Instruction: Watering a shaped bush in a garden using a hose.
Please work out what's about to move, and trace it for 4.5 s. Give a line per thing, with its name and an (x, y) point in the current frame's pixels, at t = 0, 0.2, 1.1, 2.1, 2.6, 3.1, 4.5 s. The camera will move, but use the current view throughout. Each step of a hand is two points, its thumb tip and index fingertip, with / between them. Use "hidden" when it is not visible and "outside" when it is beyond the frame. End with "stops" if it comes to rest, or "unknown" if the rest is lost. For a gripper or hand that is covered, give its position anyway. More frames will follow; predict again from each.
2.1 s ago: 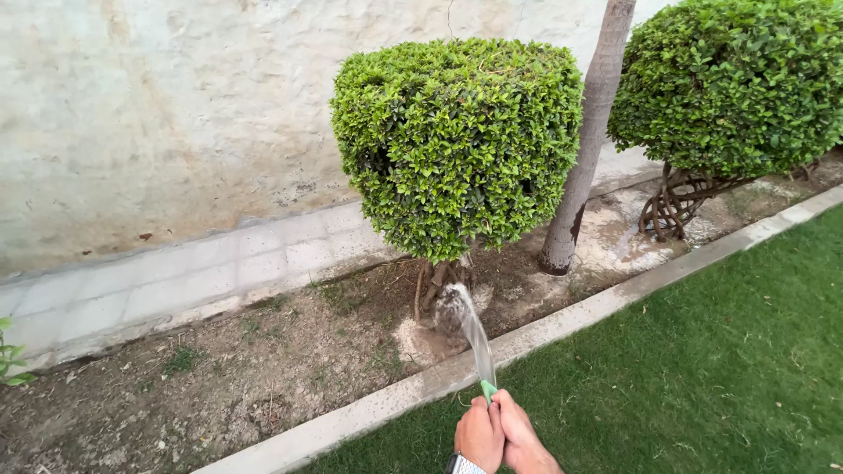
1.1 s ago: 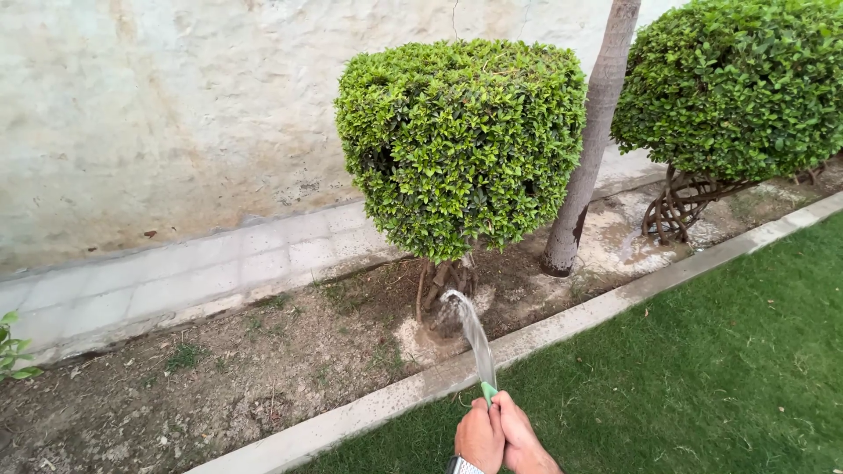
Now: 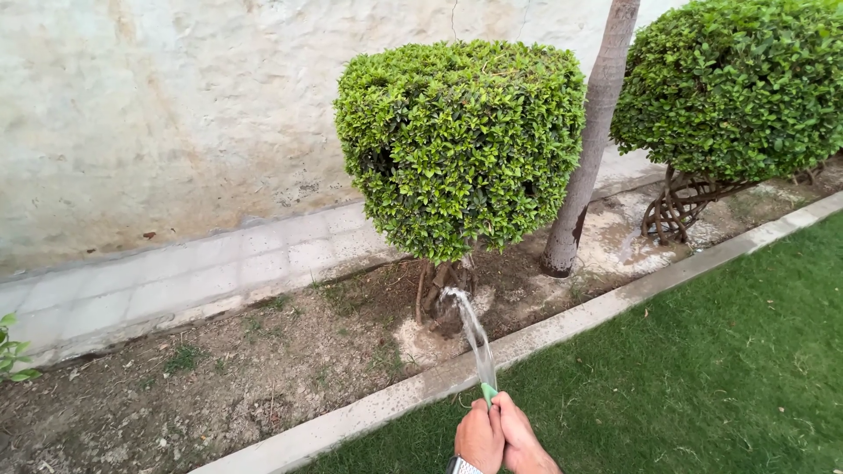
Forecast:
green garden hose: (489, 392) (488, 393) (483, 392) (481, 392) (479, 393) (477, 392) (470, 393)
right hand: (496, 398)/(489, 407) (494, 398)/(485, 407) (489, 395)/(479, 403) (488, 396)/(476, 403) (487, 396)/(477, 406) (485, 395)/(476, 402) (477, 395)/(461, 406)

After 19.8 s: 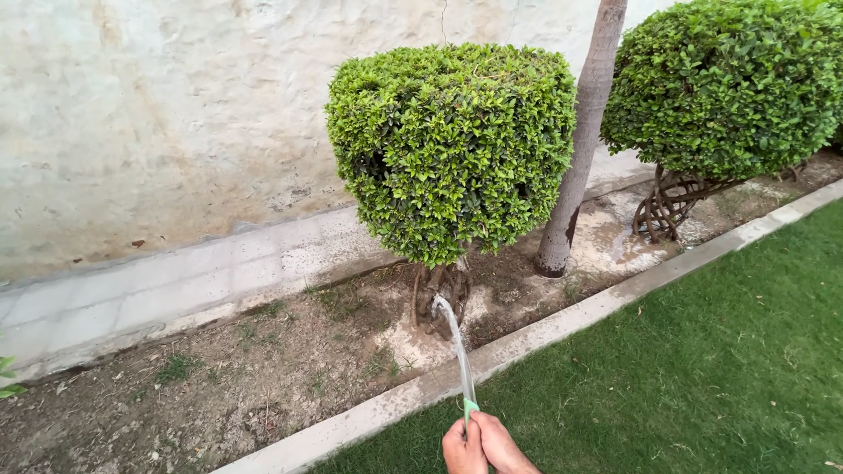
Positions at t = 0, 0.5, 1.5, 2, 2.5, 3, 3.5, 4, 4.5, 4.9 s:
green garden hose: (470, 409) (470, 408) (470, 408) (470, 407) (471, 408) (473, 408) (482, 401) (469, 363) (437, 352) (416, 360)
right hand: (475, 410)/(463, 426) (474, 410)/(462, 425) (474, 410)/(462, 427) (475, 410)/(463, 427) (475, 410)/(462, 426) (476, 410)/(466, 425) (486, 403)/(475, 417) (474, 362)/(466, 381) (441, 350)/(432, 368) (420, 360)/(409, 377)

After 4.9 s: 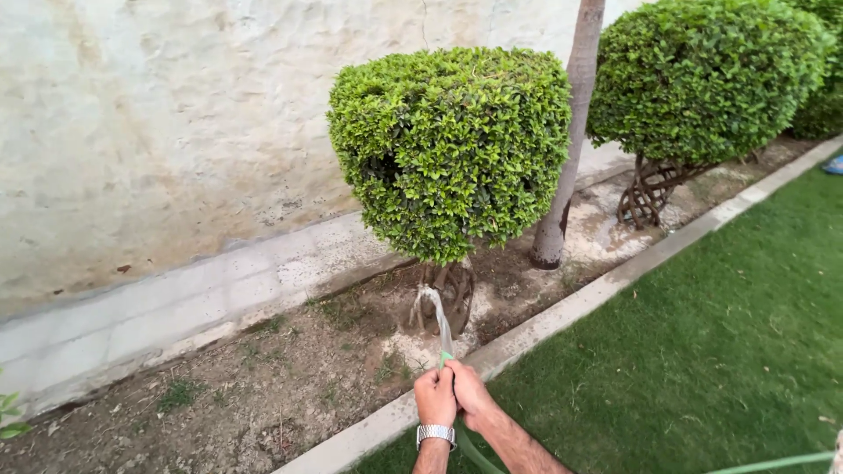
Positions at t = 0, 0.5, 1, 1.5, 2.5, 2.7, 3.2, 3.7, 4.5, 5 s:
green garden hose: (447, 361) (449, 364) (472, 360) (491, 376) (477, 384) (476, 384) (482, 393) stops
left hand: (447, 366)/(449, 384) (449, 371)/(453, 387) (475, 366)/(478, 381) (493, 382)/(500, 396) (479, 392)/(484, 405) (479, 390)/(486, 400) (484, 401)/(489, 414) stops
right hand: (450, 360)/(441, 378) (453, 364)/(440, 378) (477, 359)/(466, 372) (497, 376)/(487, 393) (482, 385)/(469, 400) (481, 384)/(469, 402) (486, 393)/(474, 411) stops

